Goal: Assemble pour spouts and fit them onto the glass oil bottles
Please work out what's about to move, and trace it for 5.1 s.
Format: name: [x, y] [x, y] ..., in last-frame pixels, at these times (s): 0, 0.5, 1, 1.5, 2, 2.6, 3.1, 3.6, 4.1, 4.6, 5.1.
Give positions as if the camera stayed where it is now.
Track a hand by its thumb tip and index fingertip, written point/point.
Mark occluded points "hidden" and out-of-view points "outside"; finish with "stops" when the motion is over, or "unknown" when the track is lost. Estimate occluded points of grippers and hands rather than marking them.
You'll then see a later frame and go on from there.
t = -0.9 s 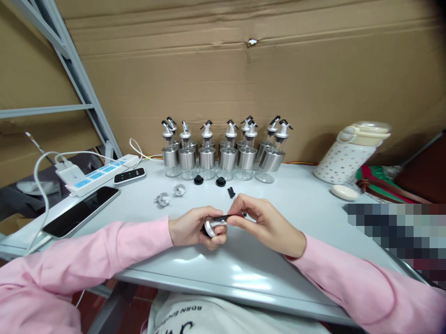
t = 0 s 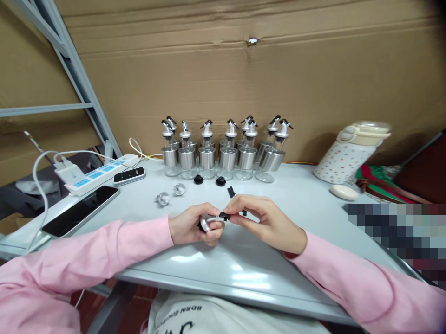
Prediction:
silver pour spout with black lever and stopper: [211, 222] [210, 222] [216, 218] [223, 216] [225, 221] [223, 216] [250, 172] [253, 176] [263, 171] [262, 174] [286, 159]
glass oil bottle with steel sleeve: hidden hidden hidden hidden hidden hidden hidden hidden [190, 90] [227, 192] [227, 221]
left hand: [219, 212]/[210, 225] [222, 213]/[207, 226] [224, 198]/[219, 222] [224, 224]/[224, 221] [230, 237]/[228, 217] [229, 228]/[227, 210] [185, 115]/[188, 106] [192, 131]/[192, 131] [190, 62]/[188, 61] [231, 161]/[233, 152] [237, 202]/[245, 194]
right hand: [231, 216]/[228, 219] [228, 222]/[228, 229] [233, 207]/[228, 210] [230, 218]/[226, 211] [234, 232]/[239, 221] [234, 226]/[237, 215] [266, 165]/[264, 172] [270, 164]/[269, 173] [281, 159]/[277, 166] [281, 160]/[276, 168] [301, 136]/[292, 140]

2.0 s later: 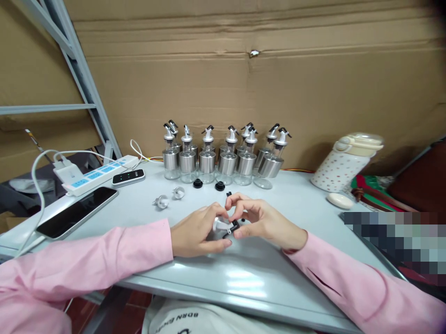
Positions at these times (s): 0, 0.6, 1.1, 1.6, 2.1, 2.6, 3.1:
silver pour spout with black lever and stopper: [224, 226] [223, 222] [250, 179] [253, 182] [263, 178] [262, 181] [286, 168]
glass oil bottle with steel sleeve: hidden hidden hidden hidden [193, 97] [228, 198] [228, 227]
left hand: [229, 243]/[227, 223] [228, 234]/[226, 216] [188, 120]/[191, 112] [193, 136]/[193, 135] [195, 71]/[192, 69] [233, 167]/[234, 159] [238, 209]/[246, 200]
right hand: [233, 239]/[238, 227] [233, 232]/[237, 221] [266, 172]/[264, 179] [270, 172]/[268, 180] [281, 167]/[277, 174] [281, 169]/[275, 175] [300, 147]/[292, 151]

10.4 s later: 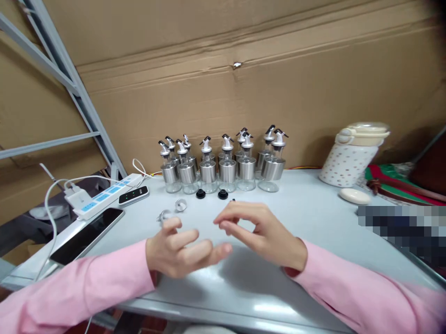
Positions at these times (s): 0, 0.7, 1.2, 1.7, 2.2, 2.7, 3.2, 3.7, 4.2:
silver spout body: [180, 205] [180, 205] [180, 206] [180, 206] [198, 213] hidden hidden hidden hidden
right hand: [224, 221]/[215, 227] [226, 240]/[218, 241] [231, 211]/[237, 216] [245, 206]/[242, 207] [248, 218]/[243, 213] [249, 218]/[241, 220] [238, 218]/[232, 219] [226, 240]/[232, 242] [224, 246]/[235, 245]

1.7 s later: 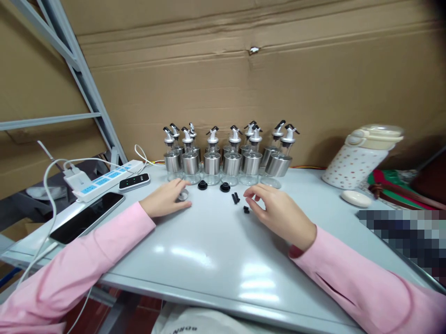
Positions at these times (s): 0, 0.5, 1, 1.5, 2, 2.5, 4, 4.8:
silver spout body: [183, 195] [202, 203] hidden hidden hidden hidden hidden [221, 221]
left hand: [192, 201]/[191, 187] [208, 206]/[215, 199] [209, 223]/[224, 234] [211, 225]/[225, 238] [210, 221]/[227, 229] [215, 229]/[229, 232] [218, 233]/[237, 237] [217, 231]/[225, 218]
right hand: [249, 199]/[246, 200] [250, 211]/[245, 207] [252, 212]/[243, 213] [241, 210]/[235, 211] [231, 231]/[236, 233] [228, 237]/[238, 236] [225, 218]/[217, 219] [230, 217]/[224, 218]

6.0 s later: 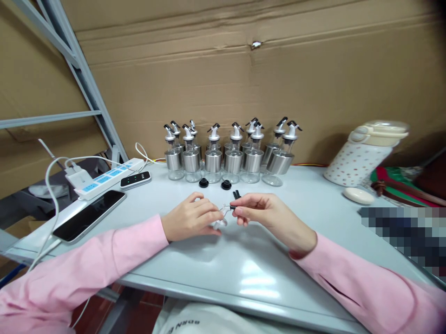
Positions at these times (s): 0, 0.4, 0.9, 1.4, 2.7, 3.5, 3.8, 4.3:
silver spout body: [222, 214] [223, 211] [223, 210] [223, 207] [253, 173] [232, 201] [229, 202] [228, 221]
black ribbed stopper: [203, 183] [203, 183] [203, 183] [203, 183] [200, 178] [218, 207] [216, 204] [220, 234]
left hand: [223, 234]/[221, 218] [217, 220]/[222, 215] [213, 213]/[222, 207] [211, 209]/[217, 187] [199, 185]/[201, 178] [215, 214]/[212, 207] [212, 211]/[208, 207] [223, 251]/[237, 220]
right hand: [233, 211]/[230, 209] [234, 213]/[225, 202] [234, 216]/[224, 206] [234, 216]/[232, 210] [268, 174]/[264, 175] [246, 195]/[238, 195] [243, 199]/[235, 197] [235, 214]/[230, 215]

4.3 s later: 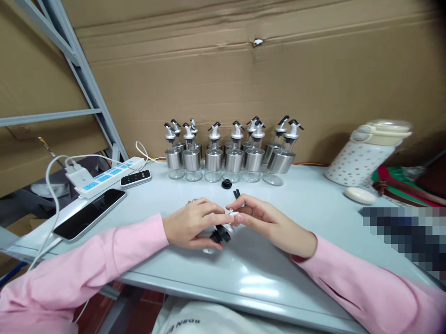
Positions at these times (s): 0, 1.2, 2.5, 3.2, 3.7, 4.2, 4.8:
silver spout body: [228, 221] [229, 226] [228, 231] [228, 228] [229, 215] [226, 213] hidden
black ribbed stopper: [220, 234] [220, 233] [221, 240] [220, 236] [223, 219] [225, 220] [226, 226]
left hand: [223, 250]/[237, 219] [224, 242]/[231, 223] [231, 249]/[230, 228] [227, 242]/[229, 225] [224, 227]/[227, 216] [225, 225]/[226, 210] [225, 235]/[228, 215]
right hand: [235, 214]/[230, 214] [230, 220]/[239, 218] [227, 226]/[232, 223] [228, 222]/[235, 220] [228, 224]/[220, 208] [228, 223]/[226, 215] [233, 234]/[229, 223]

